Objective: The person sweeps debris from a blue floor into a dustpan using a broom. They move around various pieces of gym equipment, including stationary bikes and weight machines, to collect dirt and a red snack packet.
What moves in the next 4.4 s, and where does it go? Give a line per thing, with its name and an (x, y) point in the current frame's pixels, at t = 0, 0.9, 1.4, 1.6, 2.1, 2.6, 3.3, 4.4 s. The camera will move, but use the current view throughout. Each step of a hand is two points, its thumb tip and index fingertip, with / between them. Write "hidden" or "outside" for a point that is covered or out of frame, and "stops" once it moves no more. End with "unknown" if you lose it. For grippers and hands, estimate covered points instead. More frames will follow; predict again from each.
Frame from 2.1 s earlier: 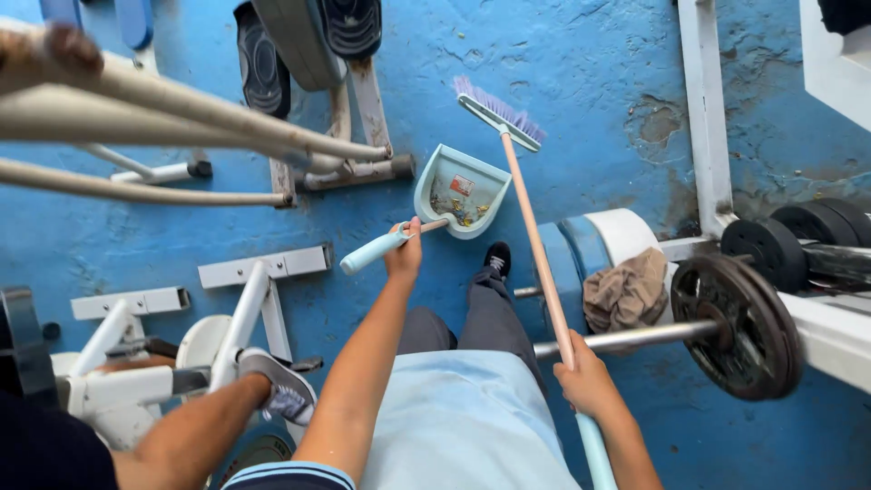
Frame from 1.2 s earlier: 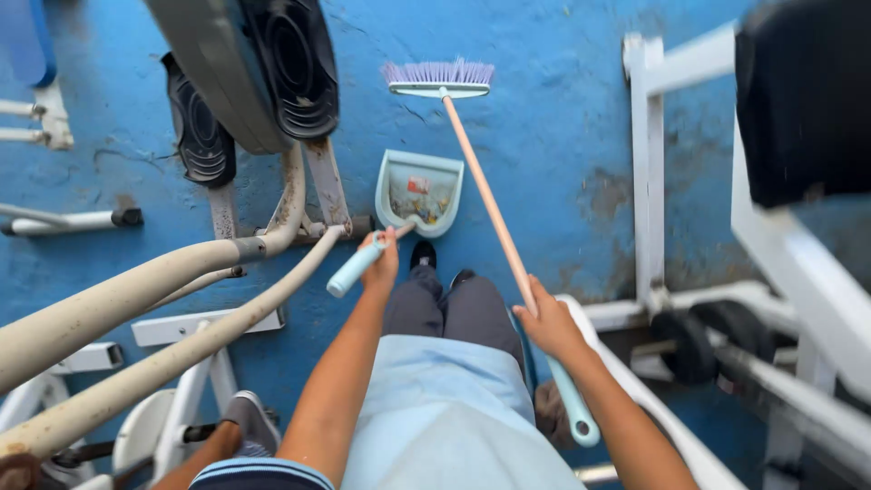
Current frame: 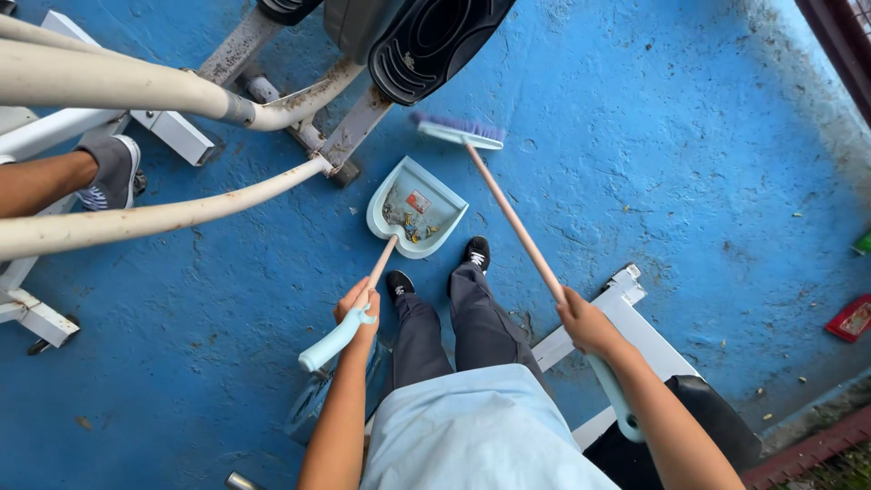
broom with purple bristles: (519, 229) (475, 290) (453, 293) (448, 339) (455, 326) (486, 350) (430, 383) (715, 289)
light blue long-handled dustpan: (414, 214) (383, 225) (380, 245) (376, 251) (362, 262) (356, 269) (340, 281) (733, 133)
left hand: (371, 289)/(366, 278) (348, 284)/(349, 277) (344, 287)/(347, 282) (335, 295)/(343, 287) (315, 288)/(322, 283) (286, 314)/(294, 311) (276, 310)/(283, 310) (649, 93)/(651, 92)
right hand: (553, 308)/(555, 292) (518, 395)/(517, 357) (454, 374)/(472, 347) (462, 447)/(468, 411) (432, 396)/(455, 380) (477, 449)/(485, 427) outside/(446, 457) (660, 320)/(676, 310)

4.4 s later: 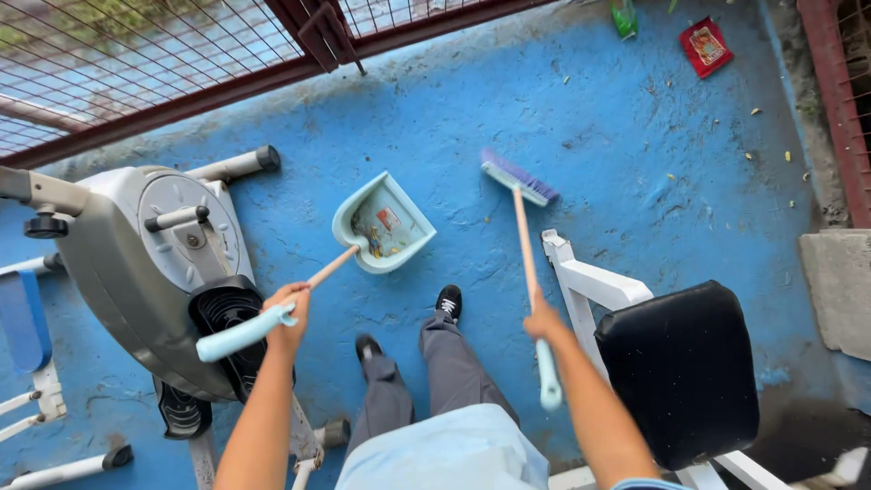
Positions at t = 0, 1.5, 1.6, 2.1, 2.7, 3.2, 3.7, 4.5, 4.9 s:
broom with purple bristles: (527, 256) (395, 145) (382, 137) (498, 246) (439, 279) (451, 325) (508, 468) (504, 451) (440, 323)
light blue long-handled dustpan: (381, 226) (284, 152) (282, 149) (283, 141) (359, 143) (411, 171) (434, 189) (436, 196) (424, 195)
left hand: (308, 294)/(312, 288) (217, 200)/(225, 198) (202, 199)/(208, 196) (204, 186)/(214, 190) (306, 156)/(314, 157) (355, 144)/(357, 147) (361, 134)/(364, 136) (360, 125)/(360, 131) (349, 124)/(349, 125)
right hand: (525, 322)/(534, 292) (426, 196)/(430, 187) (416, 189)/(416, 177) (538, 326)/(549, 307) (420, 335)/(425, 345) (411, 366)/(425, 363) outside/(460, 489) (452, 462)/(473, 463) (368, 345)/(402, 347)

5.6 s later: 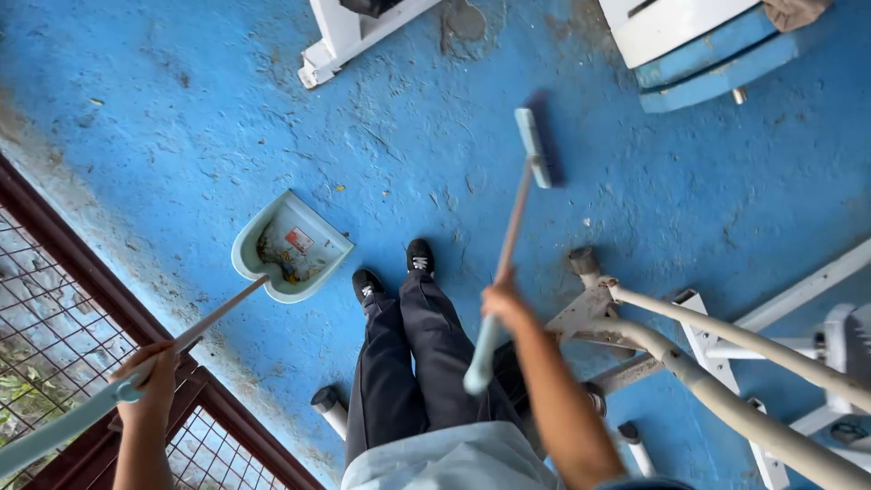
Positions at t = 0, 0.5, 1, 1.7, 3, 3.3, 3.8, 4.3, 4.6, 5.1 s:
broom with purple bristles: (513, 231) (566, 273) (509, 290) (473, 310) (364, 380) (374, 328) (258, 389) (235, 335) (259, 389) (256, 260)
light blue long-handled dustpan: (288, 249) (300, 253) (294, 258) (246, 288) (231, 302) (222, 316) (178, 325) (158, 349) (156, 354) (161, 325)
left hand: (172, 352)/(176, 350) (193, 338)/(197, 338) (200, 320)/(205, 322) (218, 361)/(228, 352) (217, 356)/(221, 348) (216, 379)/(221, 372) (183, 416)/(185, 408) (196, 415)/(195, 404) (194, 411)/(194, 400) (189, 384)/(189, 377)
right hand: (494, 293)/(511, 269) (585, 374)/(585, 345) (498, 354)/(499, 347) (441, 338)/(452, 334) (396, 487)/(411, 430) (380, 421)/(401, 379) outside/(302, 419) (278, 411)/(272, 354) (322, 459)/(314, 404) (300, 331)/(303, 285)

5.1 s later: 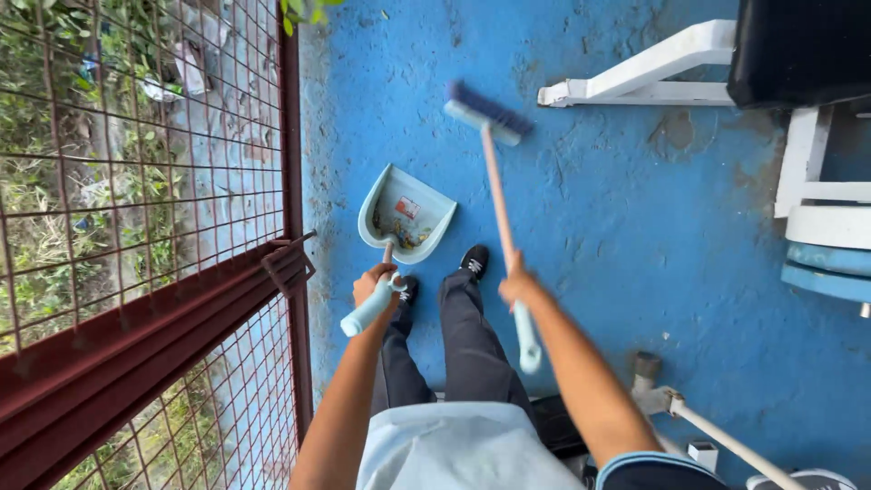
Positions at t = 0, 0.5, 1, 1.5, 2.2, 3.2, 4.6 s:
broom with purple bristles: (501, 215) (588, 300) (729, 210) (560, 206) (614, 21) outside outside
light blue long-handled dustpan: (404, 218) (452, 200) (528, 120) (516, 87) outside outside outside
left hand: (396, 275)/(394, 269) (427, 264)/(431, 254) (491, 150)/(494, 146) (491, 127)/(499, 130) outside outside outside
right hand: (504, 287)/(519, 254) (623, 410)/(630, 365) (691, 245)/(695, 249) (541, 274)/(558, 248) (615, 133)/(633, 104) outside outside

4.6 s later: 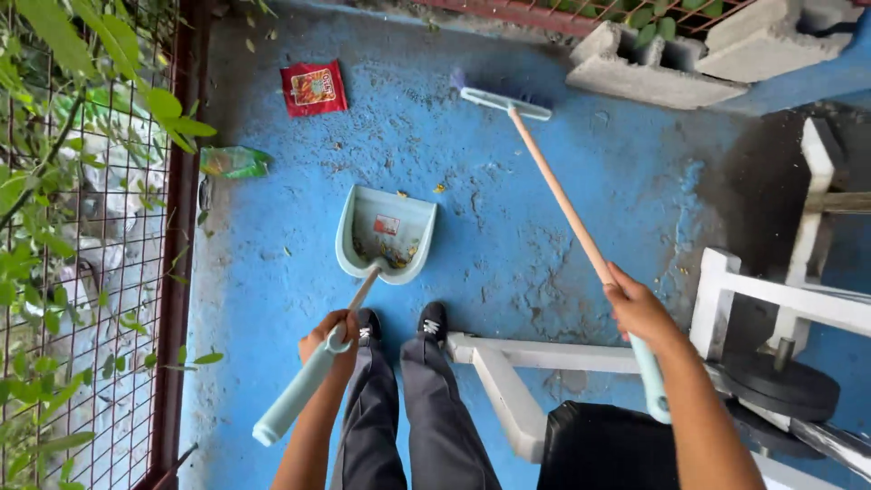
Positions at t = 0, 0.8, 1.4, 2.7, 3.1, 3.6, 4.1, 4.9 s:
broom with purple bristles: (578, 229) (549, 217) (539, 211) (513, 262) (568, 251) (540, 172) (485, 326) (425, 285)
light blue long-handled dustpan: (385, 238) (380, 236) (375, 231) (371, 235) (367, 234) (363, 232) (357, 249) (367, 267)
left hand: (351, 313)/(349, 317) (350, 310)/(353, 312) (350, 308)/(355, 311) (356, 309)/(362, 311) (353, 312)/(359, 312) (360, 306)/(365, 310) (367, 309)/(369, 308) (361, 312)/(360, 308)
right hand: (605, 286)/(606, 265) (563, 273)/(562, 281) (555, 278)/(553, 287) (546, 359)/(548, 338) (610, 323)/(604, 311) (548, 229)/(563, 210) (531, 412)/(526, 357) (434, 387)/(432, 328)

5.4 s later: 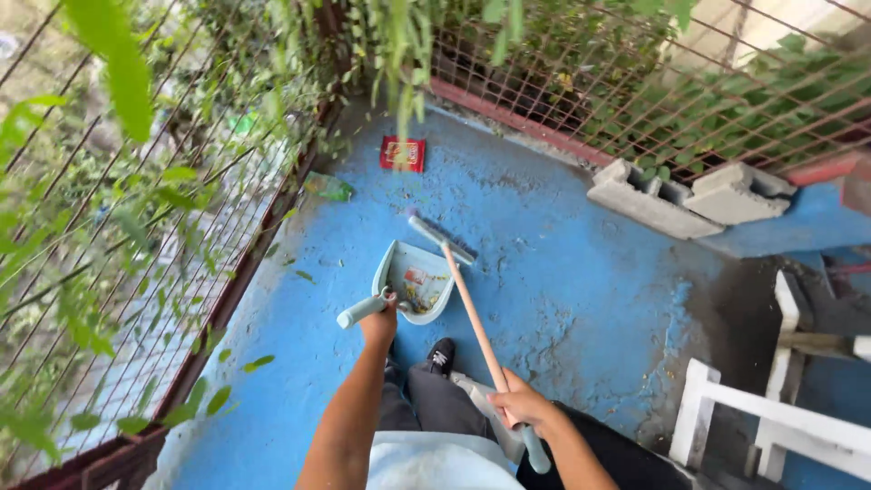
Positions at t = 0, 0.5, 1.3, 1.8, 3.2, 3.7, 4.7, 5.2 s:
broom with purple bristles: (475, 321) (428, 300) (403, 331) (426, 279) (364, 308) (446, 289) (455, 341) (348, 464)
light blue long-handled dustpan: (412, 283) (352, 281) (333, 281) (348, 284) (309, 289) (323, 290) (322, 348) (304, 360)
red snack packet: (401, 154) (401, 154) (401, 154) (401, 154) (312, 282) (324, 285) (323, 342) (303, 356)
left hand: (393, 297)/(391, 296) (362, 289)/(356, 294) (353, 298)/(357, 296) (338, 284)/(335, 288) (278, 316)/(282, 315) (310, 321)/(297, 330) (259, 370)/(262, 366) (270, 386)/(281, 382)
right hand: (492, 403)/(489, 374) (465, 374)/(465, 340) (428, 361)/(430, 349) (436, 332)/(444, 318) (389, 359)/(391, 338) (443, 341)/(452, 330) (439, 382)/(434, 389) outside

